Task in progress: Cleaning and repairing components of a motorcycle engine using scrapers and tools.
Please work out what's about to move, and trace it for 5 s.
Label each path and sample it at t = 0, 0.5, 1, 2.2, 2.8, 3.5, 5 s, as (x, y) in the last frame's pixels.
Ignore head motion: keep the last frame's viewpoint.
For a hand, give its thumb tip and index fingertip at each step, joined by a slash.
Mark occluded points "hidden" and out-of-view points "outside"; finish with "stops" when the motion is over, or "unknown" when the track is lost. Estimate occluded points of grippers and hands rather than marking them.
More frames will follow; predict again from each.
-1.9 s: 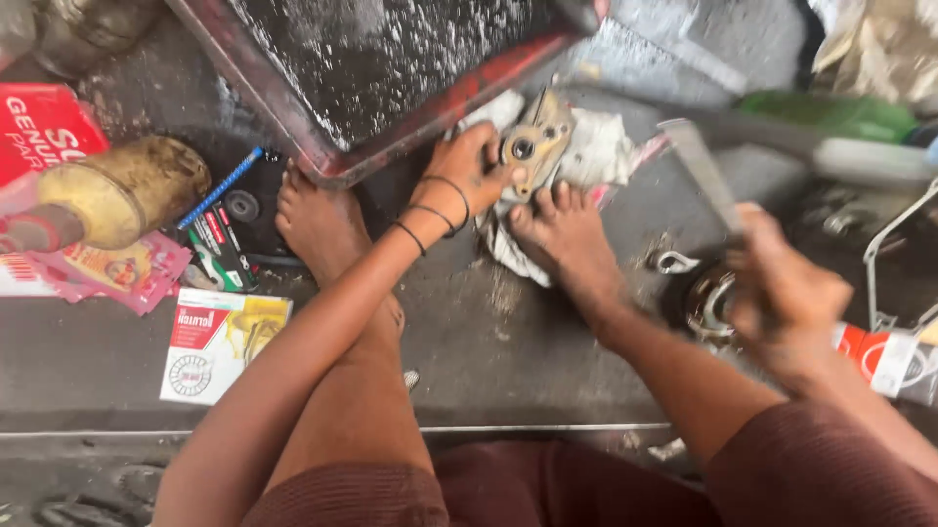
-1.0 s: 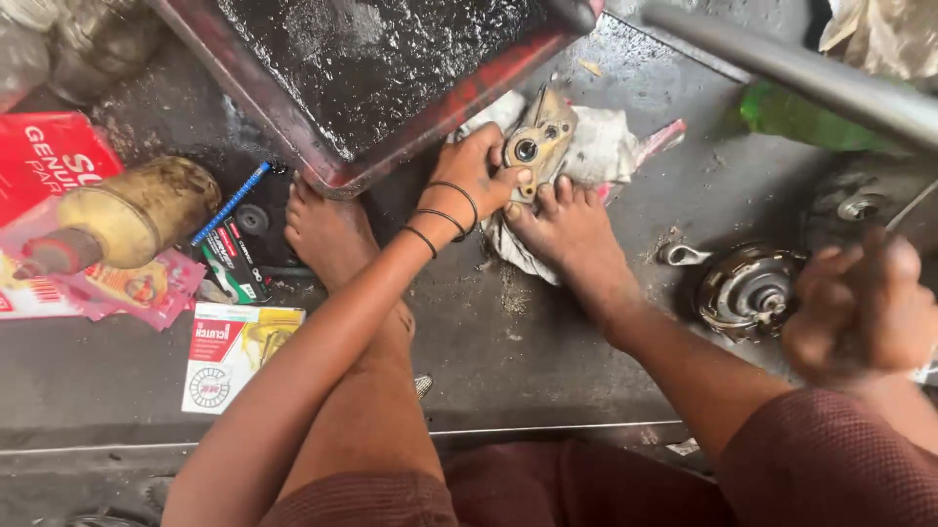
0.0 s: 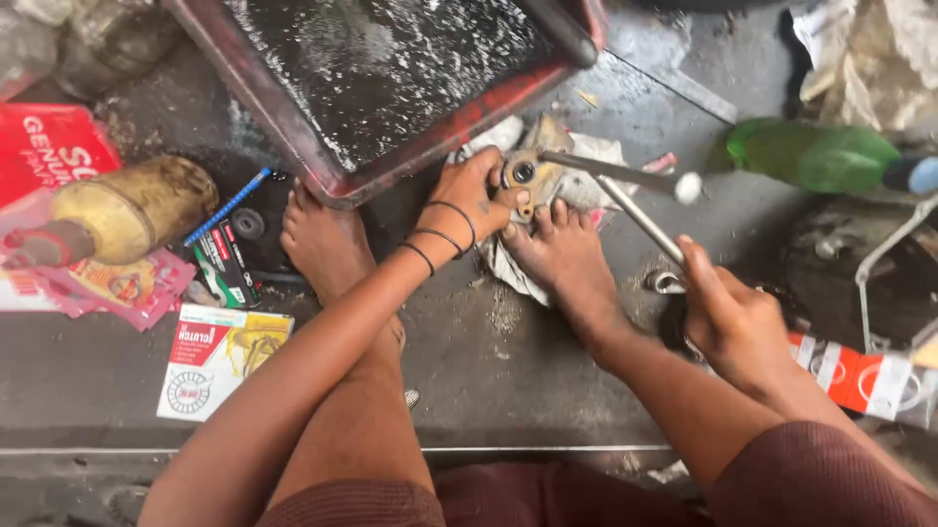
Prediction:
finned metal engine cover with round seal: (535, 167) (538, 145) (538, 155) (531, 153) stops
steel T-handle socket wrench: (633, 202) (682, 177) (769, 173) (721, 217) (659, 181) (642, 221) (762, 181)
left hand: (522, 192)/(490, 178) (524, 191)/(491, 177) (520, 191)/(495, 169) (504, 196)/(498, 134) (511, 197)/(495, 131) (514, 193)/(500, 129) (524, 181)/(511, 118)

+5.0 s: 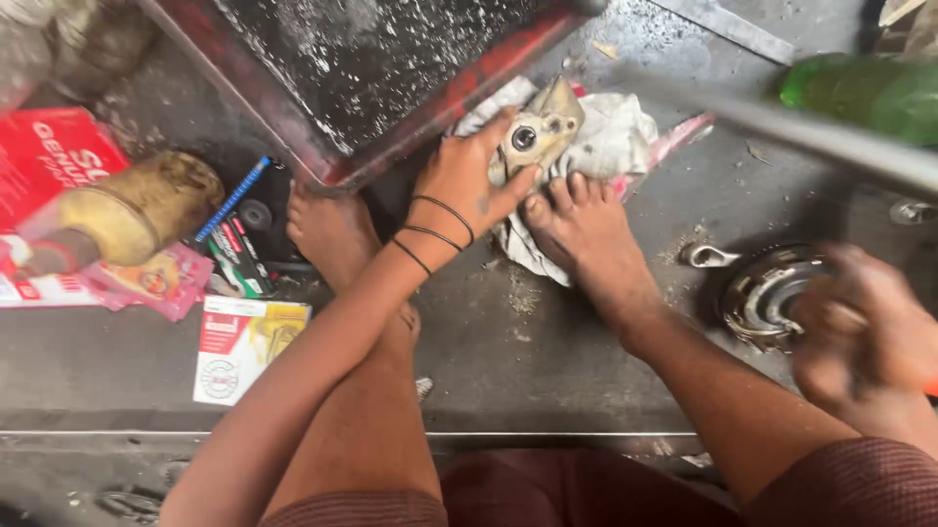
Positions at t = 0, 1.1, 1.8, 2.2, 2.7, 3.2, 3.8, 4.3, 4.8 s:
finned metal engine cover with round seal: (541, 132) (537, 112) (522, 146) (518, 149) (530, 135) (525, 139) (527, 137) (527, 148) (536, 127)
steel T-handle socket wrench: (813, 154) (776, 194) (645, 158) (649, 191) (681, 187) (769, 187) (670, 198) (645, 208) (688, 190)
left hand: (535, 164)/(519, 95) (534, 159)/(497, 141) (508, 156)/(495, 163) (499, 161)/(481, 168) (504, 160)/(487, 163) (509, 162)/(492, 151) (508, 162)/(492, 161) (508, 164)/(491, 160) (506, 156)/(493, 160)
right hand: (543, 212)/(538, 194) (547, 207)/(536, 186) (566, 209)/(542, 181) (562, 215)/(529, 185) (565, 211)/(527, 178) (553, 211)/(533, 183) (558, 219)/(535, 189) (557, 219)/(538, 194) (571, 223)/(541, 193)

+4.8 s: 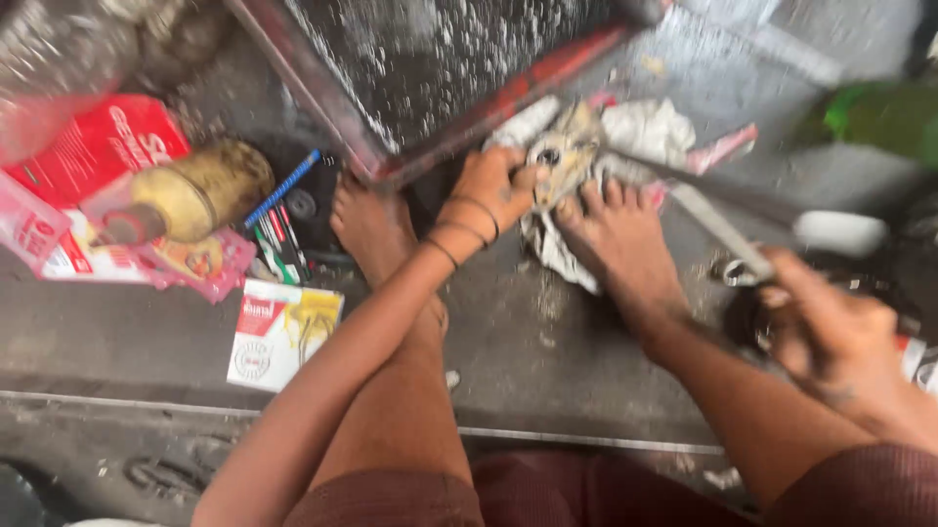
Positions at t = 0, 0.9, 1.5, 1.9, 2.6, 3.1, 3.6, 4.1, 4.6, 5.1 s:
finned metal engine cover with round seal: (564, 152) (548, 160) (555, 156) (552, 164) (592, 226) (568, 211) (562, 204) (557, 208) stops
steel T-handle socket wrench: (711, 217) (798, 180) (838, 190) (859, 139) (733, 154) stops
left hand: (534, 178)/(522, 182) (531, 182)/(513, 186) (533, 181)/(520, 189) (533, 189)/(528, 196) (555, 245)/(554, 215) (551, 232)/(545, 202) (548, 228)/(539, 198) (547, 228)/(542, 201) stops
right hand: (595, 244)/(567, 214) (575, 233)/(562, 205) (569, 236)/(561, 207) (571, 233)/(560, 201) (621, 224)/(633, 176) (593, 215)/(593, 190) (587, 206)/(586, 175) (586, 205)/(590, 175) (588, 196)/(591, 173) (585, 205)/(589, 178)

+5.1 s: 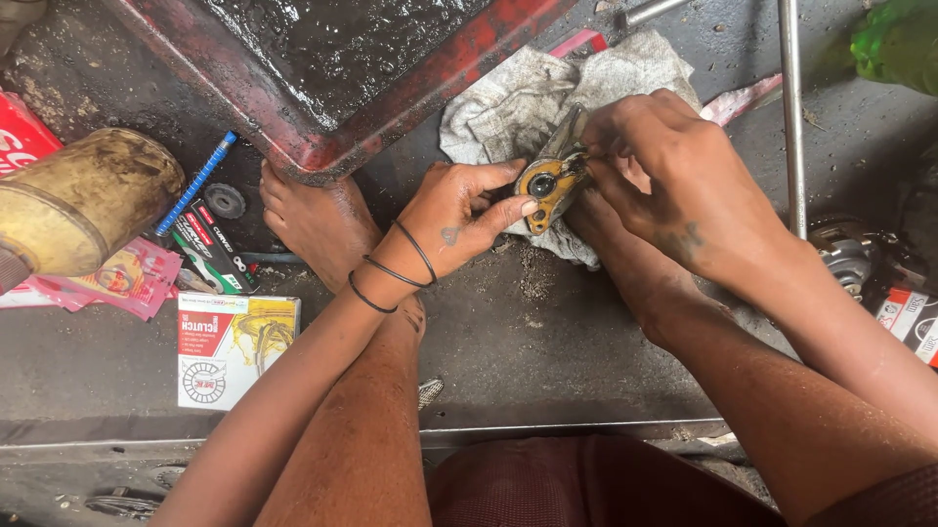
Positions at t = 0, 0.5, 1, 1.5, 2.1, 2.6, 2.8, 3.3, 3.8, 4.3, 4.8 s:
finned metal engine cover with round seal: (553, 176) (554, 168) (546, 172) (547, 180) (536, 176) (535, 178) (543, 173) (524, 191) (503, 201) (519, 202) (518, 202)
left hand: (537, 205)/(535, 171) (532, 204)/(538, 173) (530, 199)/(540, 184) (527, 199)/(531, 187) (525, 207)/(533, 198) (519, 202)/(526, 193) (520, 202)/(528, 190) (510, 201)/(518, 213) (523, 253)/(511, 234) (538, 274)/(517, 216) (539, 275)/(512, 229)
right hand: (595, 176)/(600, 141) (634, 180)/(632, 128) (587, 201)/(560, 140) (586, 217)/(561, 151) (605, 195)/(553, 170) (607, 185)/(541, 151) (582, 216)/(560, 167) (562, 249)/(532, 198) (559, 253)/(536, 208) (572, 245)/(562, 192) (570, 272)/(588, 156)

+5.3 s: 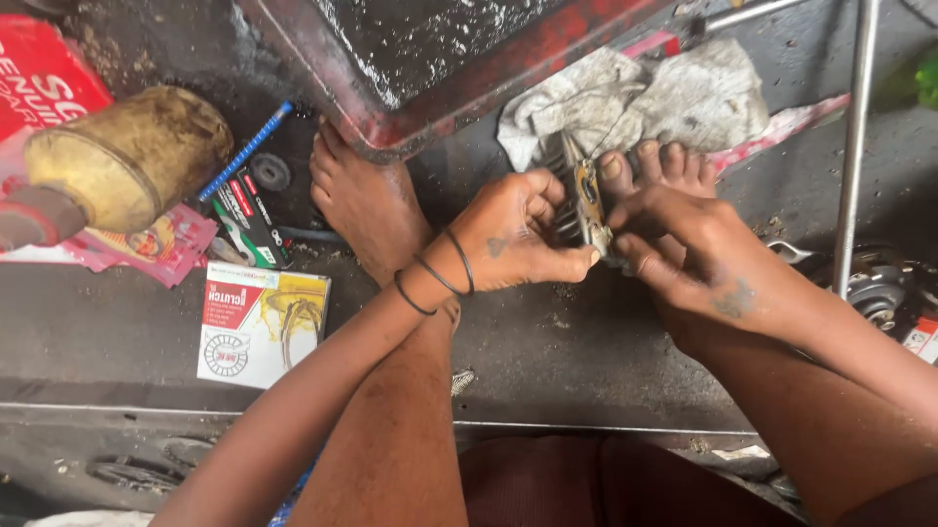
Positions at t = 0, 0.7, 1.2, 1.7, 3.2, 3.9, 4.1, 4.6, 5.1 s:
finned metal engine cover with round seal: (580, 199) (580, 189) (585, 189) (580, 188) (544, 192) (575, 102) (578, 109) (587, 113) (588, 113)
steel T-handle socket wrench: (857, 110) (857, 110) (857, 110) (857, 110) (878, 94) outside outside (847, 271) (839, 221)
left hand: (587, 257)/(573, 213) (585, 259)/(576, 215) (571, 260)/(569, 208) (561, 266)/(563, 214) (556, 248)/(509, 202) (585, 167)/(572, 121) (560, 134)/(531, 106) (573, 129)/(550, 119) (572, 132)/(545, 128)
right hand: (635, 247)/(623, 220) (617, 269)/(619, 237) (631, 242)/(625, 223) (611, 256)/(611, 228) (637, 195)/(616, 153) (632, 185)/(646, 150) (640, 195)/(641, 173) (620, 195)/(598, 167) (638, 206)/(606, 162)

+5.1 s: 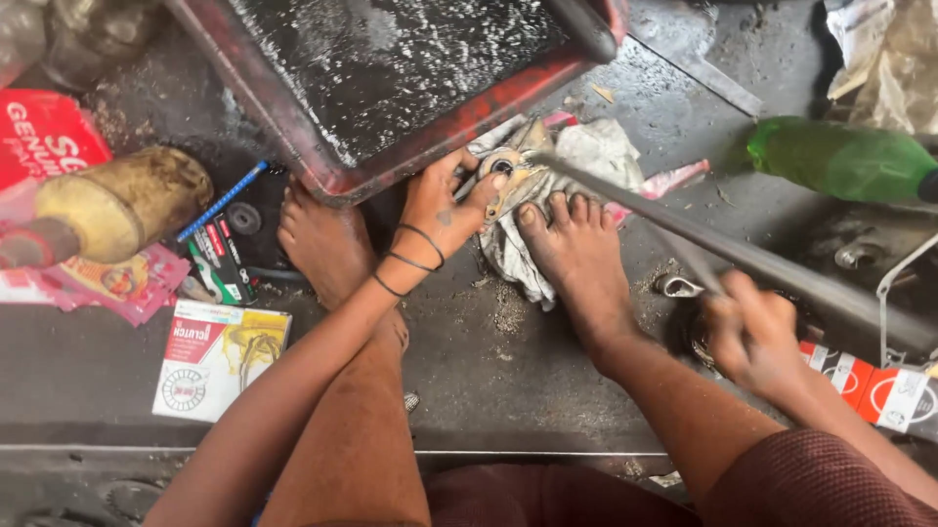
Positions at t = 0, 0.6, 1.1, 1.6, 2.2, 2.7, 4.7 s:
finned metal engine cover with round seal: (513, 167) (510, 175) (511, 188) (513, 179) (509, 175) (516, 174) (517, 189)
steel T-handle socket wrench: (682, 242) (656, 218) (795, 182) (801, 228) (694, 198) (702, 183) (667, 182)
left hand: (501, 181)/(480, 178) (498, 194)/(480, 189) (500, 197)/(484, 186) (498, 195)/(481, 187) (500, 193)/(479, 191) (499, 192)/(477, 196) outside

